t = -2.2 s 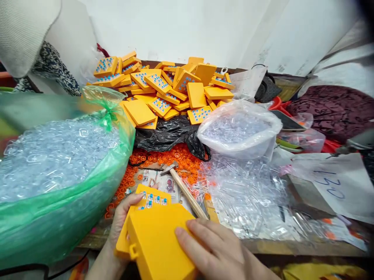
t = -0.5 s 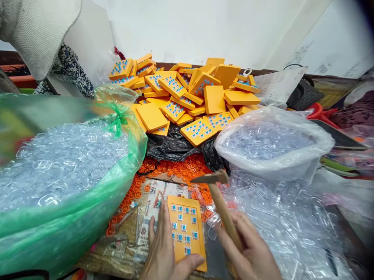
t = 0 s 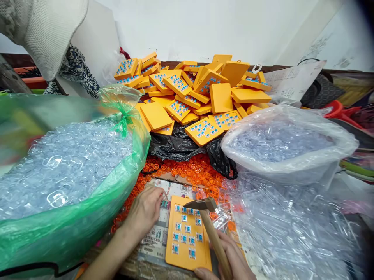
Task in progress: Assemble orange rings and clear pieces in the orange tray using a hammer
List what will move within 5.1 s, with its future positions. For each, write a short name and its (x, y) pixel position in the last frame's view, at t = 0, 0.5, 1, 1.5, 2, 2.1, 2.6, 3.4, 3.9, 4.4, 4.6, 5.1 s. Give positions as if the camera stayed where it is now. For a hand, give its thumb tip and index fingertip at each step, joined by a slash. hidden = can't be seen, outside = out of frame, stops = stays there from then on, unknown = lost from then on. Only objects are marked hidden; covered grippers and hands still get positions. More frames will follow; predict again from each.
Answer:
hammer with wooden handle: (219, 216) (209, 222) (199, 227) (210, 228) (210, 231) (209, 229) (218, 231) (228, 233) stops
orange ring with clear cap: hidden hidden hidden hidden hidden hidden (176, 201) (184, 210) stops
left hand: (159, 194)/(165, 197) (170, 206)/(178, 188) (176, 207)/(176, 180) (174, 176)/(177, 173) (179, 173)/(179, 166) (177, 176)/(177, 173) (173, 201)/(178, 190) (182, 180)/(186, 180) (183, 178)/(189, 176) (182, 179)/(187, 179) (181, 179)/(185, 178) (168, 187)/(171, 189)

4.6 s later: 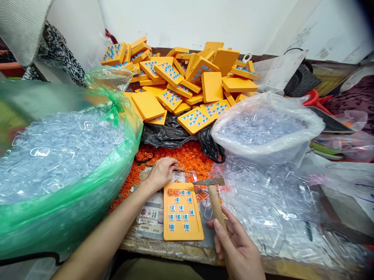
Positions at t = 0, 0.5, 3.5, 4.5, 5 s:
hammer with wooden handle: (216, 208) (216, 208) hidden (214, 208) (227, 212)
left hand: (174, 166)/(178, 165) (162, 174)/(165, 175) (187, 193)/(187, 171) (188, 194)/(187, 172) (161, 176)/(166, 175)

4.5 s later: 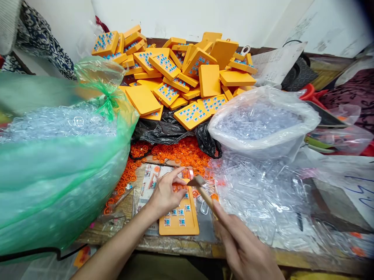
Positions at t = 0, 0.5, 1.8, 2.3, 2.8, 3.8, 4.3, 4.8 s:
hammer with wooden handle: (210, 204) (223, 207) (212, 217) (213, 215) (224, 210) (206, 222) (215, 214) (219, 211)
left hand: (184, 190)/(184, 168) (158, 173)/(162, 172) (189, 196)/(192, 180) (190, 197)/(190, 178) (183, 169)/(189, 168) (176, 204)/(178, 182) (168, 182)/(169, 174) (155, 178)/(158, 179)
right hand: (221, 228)/(215, 202) (223, 224)/(224, 205) (220, 240)/(216, 214) (219, 238)/(214, 214) (221, 224)/(227, 206) (218, 251)/(211, 223) (214, 235)/(216, 213) (217, 226)/(223, 206)

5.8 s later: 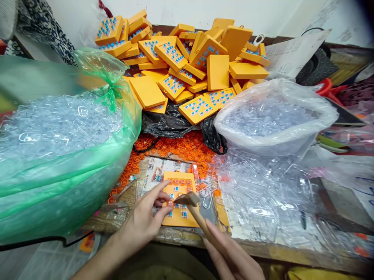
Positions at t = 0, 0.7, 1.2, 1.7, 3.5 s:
hammer with wooden handle: (202, 222) (218, 207) (216, 214) (213, 222) hidden
left hand: (165, 201)/(168, 182) (155, 177)/(160, 177) (173, 205)/(180, 181) (172, 198)/(172, 178) (170, 174)/(173, 166)
right hand: (211, 244)/(208, 219) (218, 227)/(220, 207) unknown

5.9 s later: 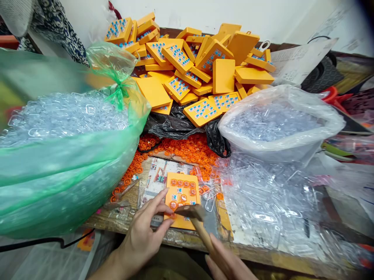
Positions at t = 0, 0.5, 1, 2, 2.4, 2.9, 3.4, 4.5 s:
hammer with wooden handle: hidden (230, 205) (231, 208) (229, 208) (229, 207) (210, 218) (208, 220) (200, 218)
green plastic bag of clear pieces: (71, 148) (71, 148) (68, 149) (61, 151) (76, 145) stops
left hand: (168, 215)/(167, 188) (165, 160)/(170, 156) unknown

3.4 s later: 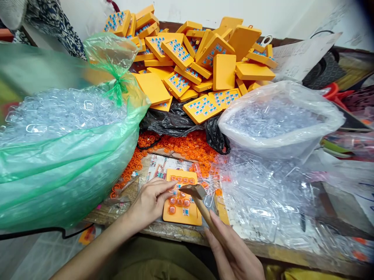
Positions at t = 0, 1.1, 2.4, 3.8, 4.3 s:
orange tray with blue switches: (182, 198) (182, 198) (182, 198) (178, 200) (175, 208)
hammer with wooden handle: (207, 215) (199, 213) (204, 214) (191, 182) (202, 199)
left hand: (169, 192)/(179, 187) (170, 190)/(174, 171) (172, 192)/(177, 170) (176, 183)/(170, 172) (171, 190)/(168, 177)
right hand: (210, 234)/(208, 212) (209, 237)/(205, 213) (208, 237)/(207, 213) (193, 189)/(189, 175) (201, 168)/(201, 168)

